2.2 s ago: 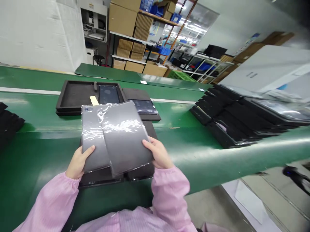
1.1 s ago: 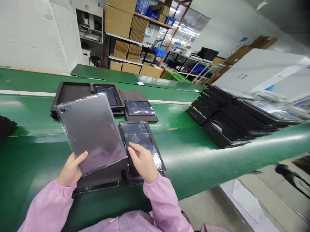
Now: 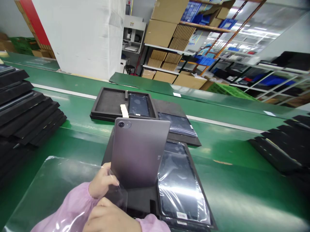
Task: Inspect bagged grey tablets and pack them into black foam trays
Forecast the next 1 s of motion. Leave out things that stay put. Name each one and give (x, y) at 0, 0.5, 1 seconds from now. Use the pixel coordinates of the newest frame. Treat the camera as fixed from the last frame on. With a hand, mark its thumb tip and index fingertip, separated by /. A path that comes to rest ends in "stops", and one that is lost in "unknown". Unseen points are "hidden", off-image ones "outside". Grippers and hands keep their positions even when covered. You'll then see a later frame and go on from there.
bagged grey tablet: (139, 152) (138, 155) (138, 160)
right hand: outside (126, 194)/(132, 198) (158, 175)/(152, 161)

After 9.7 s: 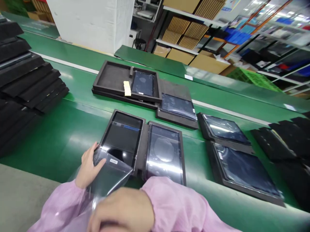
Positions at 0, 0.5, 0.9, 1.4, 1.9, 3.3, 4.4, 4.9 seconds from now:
left hand: (103, 157)/(96, 142) (102, 155)/(96, 141) (110, 152)/(106, 133) (149, 173)/(158, 169) (150, 172)/(154, 169) (139, 175)/(138, 177) (144, 176)/(148, 176) (141, 176)/(144, 178)
right hand: outside outside/(123, 231) (161, 125)/(159, 126) (174, 135)/(171, 132) (178, 141)/(177, 133) (191, 134)/(187, 139) unknown

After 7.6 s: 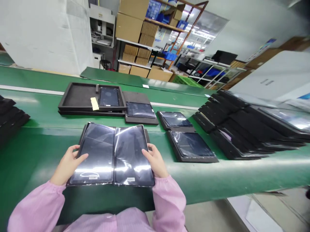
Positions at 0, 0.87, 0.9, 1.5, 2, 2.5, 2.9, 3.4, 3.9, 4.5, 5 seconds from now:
bagged grey tablet: (95, 154) (99, 140) (99, 138) (107, 138) (108, 143) (112, 148) (115, 150) (118, 150) (121, 147) (122, 143) (122, 144)
bagged grey tablet: (132, 155) (104, 136) (105, 134) (113, 132) (113, 142) (118, 148) (121, 149) (124, 149) (127, 147) (128, 145) (130, 145)
left hand: (89, 152)/(81, 147) (91, 143)/(87, 140) (91, 143)/(87, 139) (61, 127)/(82, 125) (97, 106)/(108, 115) (103, 110)/(113, 117) (106, 110)/(115, 119) (109, 111)/(118, 118) (110, 111)/(115, 115) (114, 106)/(117, 115) (115, 106)/(119, 115)
right hand: (143, 149)/(145, 146) (111, 135)/(119, 138) (111, 134)/(118, 135) (110, 145)/(110, 137) (114, 158)/(110, 131) (116, 154)/(113, 137) (123, 151)/(116, 140) (126, 151)/(119, 140) (126, 148)/(120, 137) (129, 143)/(123, 136) (131, 145)/(124, 136)

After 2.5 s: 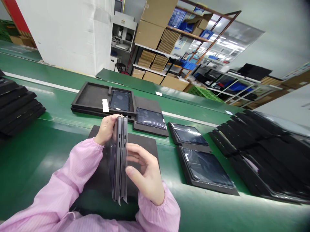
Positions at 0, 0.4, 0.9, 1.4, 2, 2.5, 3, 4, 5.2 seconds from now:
bagged grey tablet: (118, 158) (121, 161) (126, 162) (129, 159) (129, 153) (128, 154) (132, 160) (135, 157) (139, 184)
bagged grey tablet: (124, 158) (127, 160) (131, 162) (134, 160) (136, 156) (137, 157) (141, 165) (145, 158) (132, 152)
left hand: (115, 115)/(123, 123) (118, 117)/(125, 125) (121, 118)/(128, 125) (122, 118)/(125, 121) (126, 112)/(127, 121) (128, 112)/(129, 122) (129, 117)/(129, 126) (114, 125)/(119, 130) (121, 140)/(110, 150)
right hand: (122, 166)/(121, 147) (129, 164)/(124, 151) (133, 165)/(127, 151) (133, 162)/(129, 148) (137, 156)/(131, 146) (139, 158)/(133, 147) (142, 166)/(134, 156) (146, 158)/(140, 155) (144, 154)/(139, 149)

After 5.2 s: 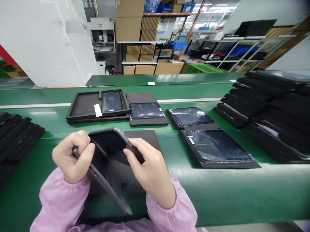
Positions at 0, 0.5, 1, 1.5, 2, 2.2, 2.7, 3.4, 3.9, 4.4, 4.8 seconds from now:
bagged grey tablet: (101, 179) (108, 177) (109, 175) (120, 164) (118, 158) (118, 158) (111, 158) (113, 157) (102, 164) (118, 156) (89, 153)
bagged grey tablet: (116, 150) (119, 161) (119, 161) (129, 151) (126, 146) (127, 148) (121, 149) (121, 148) (112, 156) (129, 149) (129, 140)
left hand: (96, 141)/(86, 153) (104, 149)/(115, 140) (109, 149)/(113, 143) (114, 135)/(119, 129) (113, 132)/(118, 126) (114, 131)/(119, 125) (111, 129)/(118, 123) (113, 129)/(118, 124) (109, 131)/(115, 127) (122, 122)/(125, 117) (96, 111)/(88, 126)
right hand: (127, 149)/(121, 145) (120, 160)/(116, 157) (120, 159)/(116, 156) (125, 143)/(116, 139) (121, 138)/(114, 130) (122, 139)/(115, 131) (115, 138)/(108, 128) (115, 135)/(111, 124) (115, 139)/(110, 124) (123, 146)/(118, 130) (143, 133)/(140, 133)

